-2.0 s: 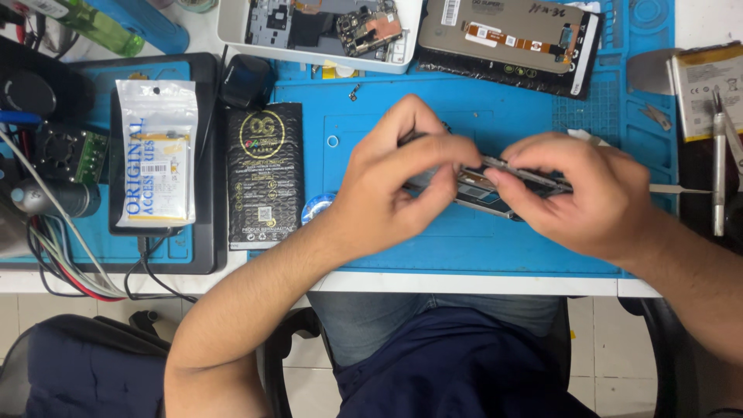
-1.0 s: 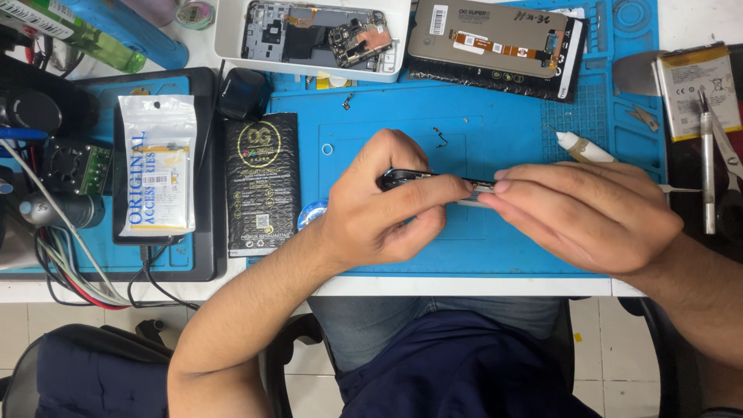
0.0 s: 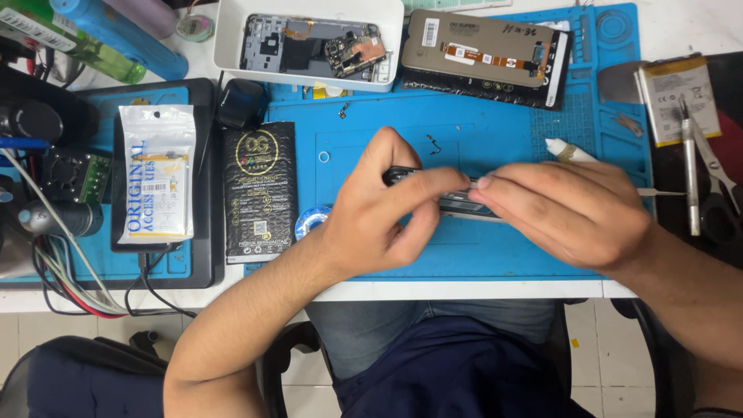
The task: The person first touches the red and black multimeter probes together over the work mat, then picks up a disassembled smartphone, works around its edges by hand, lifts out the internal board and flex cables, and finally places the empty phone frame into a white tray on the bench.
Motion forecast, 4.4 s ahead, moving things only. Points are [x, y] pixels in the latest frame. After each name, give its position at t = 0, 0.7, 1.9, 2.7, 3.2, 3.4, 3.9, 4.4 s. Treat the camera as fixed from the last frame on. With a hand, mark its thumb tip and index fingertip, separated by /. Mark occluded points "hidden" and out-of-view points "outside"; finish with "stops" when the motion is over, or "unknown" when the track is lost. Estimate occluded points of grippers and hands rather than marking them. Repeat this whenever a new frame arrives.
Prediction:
phone frame with orange flex cable: [467, 197] [459, 179] [457, 177] [455, 184] [455, 188] [455, 190] [455, 191] [458, 183]
left hand: [428, 196]/[459, 178] [423, 168]/[443, 152] [422, 161]/[421, 142] [418, 169]/[434, 152] [413, 174]/[434, 156] [412, 175]/[434, 158] [410, 180]/[432, 162] [425, 172]/[442, 148]
right hand: [478, 199]/[485, 179] [459, 196]/[470, 154] [461, 210]/[466, 154] [453, 214]/[460, 159] [454, 217]/[460, 160] [452, 221]/[459, 162] [453, 222]/[457, 164] [459, 212]/[468, 156]

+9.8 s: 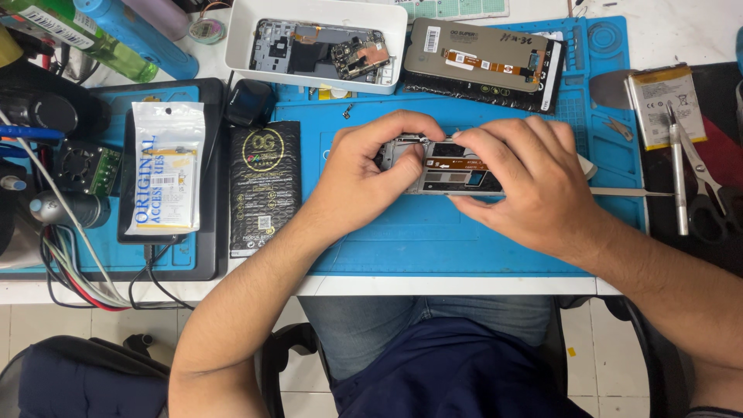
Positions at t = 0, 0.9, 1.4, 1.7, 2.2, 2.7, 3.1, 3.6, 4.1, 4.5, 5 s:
left hand: [416, 151]/[436, 136] [414, 152]/[435, 139] [416, 151]/[436, 136] [416, 151]/[436, 136] [413, 152]/[432, 139] [412, 157]/[430, 144] [414, 157]/[425, 116] [423, 145]/[420, 126] [424, 145]/[418, 131] [420, 146]/[414, 134] [422, 218]/[436, 122]
right hand: [455, 196]/[459, 141] [453, 198]/[455, 141] [455, 198]/[456, 141] [455, 197]/[455, 139] [452, 198]/[451, 143] [451, 200]/[452, 149] [453, 196]/[462, 139] [455, 190]/[466, 133] [452, 188]/[464, 133] [450, 189]/[461, 135] [454, 201]/[480, 139]

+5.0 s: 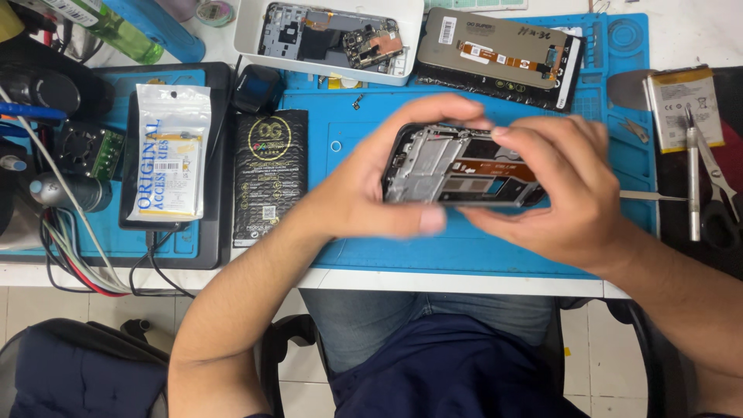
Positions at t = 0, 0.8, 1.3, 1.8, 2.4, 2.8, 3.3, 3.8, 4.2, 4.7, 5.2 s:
phone frame with orange flex cable: [467, 167] [318, 75] [374, 116] [397, 113] [431, 147] [443, 151] [454, 158] [461, 166] [460, 173] [472, 173] [476, 174]
small black flex cable: hidden [453, 143] hidden hidden [486, 121] [463, 145] [455, 155] hidden hidden hidden hidden
left hand: [437, 216]/[456, 118] [283, 116]/[315, 11] [321, 78]/[383, 56] [367, 75]/[399, 41] [441, 145]/[424, 62] [463, 167]/[461, 147] [453, 169]/[447, 164] [431, 172]/[420, 169] [435, 167]/[434, 161] [452, 148]/[449, 150] [458, 160]/[454, 156]
right hand: [466, 199]/[499, 136] [522, 148]/[554, 68] [468, 157]/[439, 144] [457, 147]/[461, 141] [500, 129]/[487, 121] [483, 140]/[469, 129] [499, 139]/[494, 87] [508, 136]/[487, 89] [503, 140]/[484, 98] [505, 140]/[492, 112] [494, 148]/[496, 119]

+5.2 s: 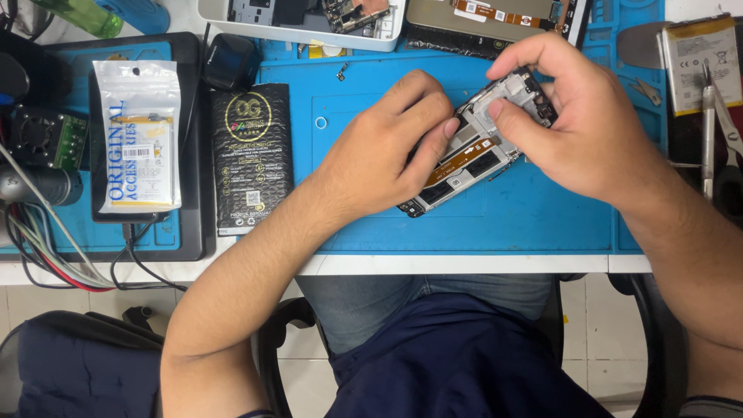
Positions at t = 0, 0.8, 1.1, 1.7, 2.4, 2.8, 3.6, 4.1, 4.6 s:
phone frame with orange flex cable: [472, 143] [474, 145] [474, 145] [464, 160] [474, 166] stops
left hand: [452, 127]/[448, 124] [455, 132]/[451, 129] [455, 134]/[449, 134] [452, 129]/[450, 123] [459, 141]/[460, 142] [459, 147]/[480, 151] [451, 138]/[471, 194] [460, 146]/[476, 194] [463, 143]/[491, 152]
right hand: [492, 112]/[495, 78] [484, 119]/[495, 83] [479, 118]/[501, 85] [482, 124]/[481, 112] [490, 136]/[491, 126] [490, 140]/[488, 135] [495, 144]/[494, 142] [494, 147]/[493, 146] [493, 141]/[499, 110]

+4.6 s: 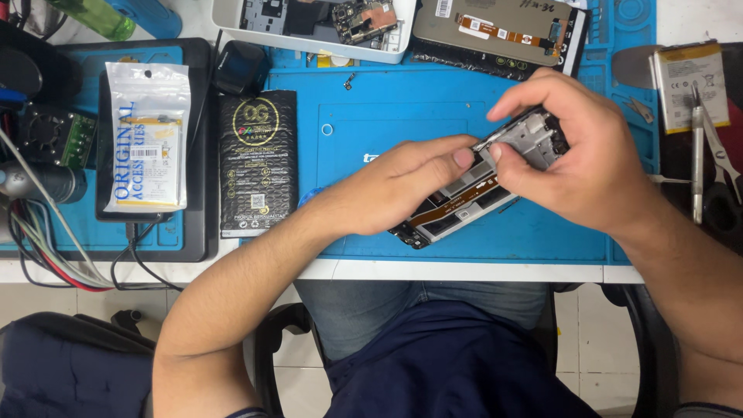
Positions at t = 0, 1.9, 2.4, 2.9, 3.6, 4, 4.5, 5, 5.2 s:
phone frame with orange flex cable: [478, 180] [293, 42] [344, 69] [411, 139] [459, 162] stops
phone circuit board with copper foil: [366, 20] hidden hidden [503, 4] [506, 62] [498, 65] [495, 89] [487, 85] [495, 66]
left hand: [466, 153]/[492, 162] [284, 54]/outside [328, 89]/outside [394, 154]/[384, 32] [431, 172]/[442, 72] [432, 171]/[448, 72] stops

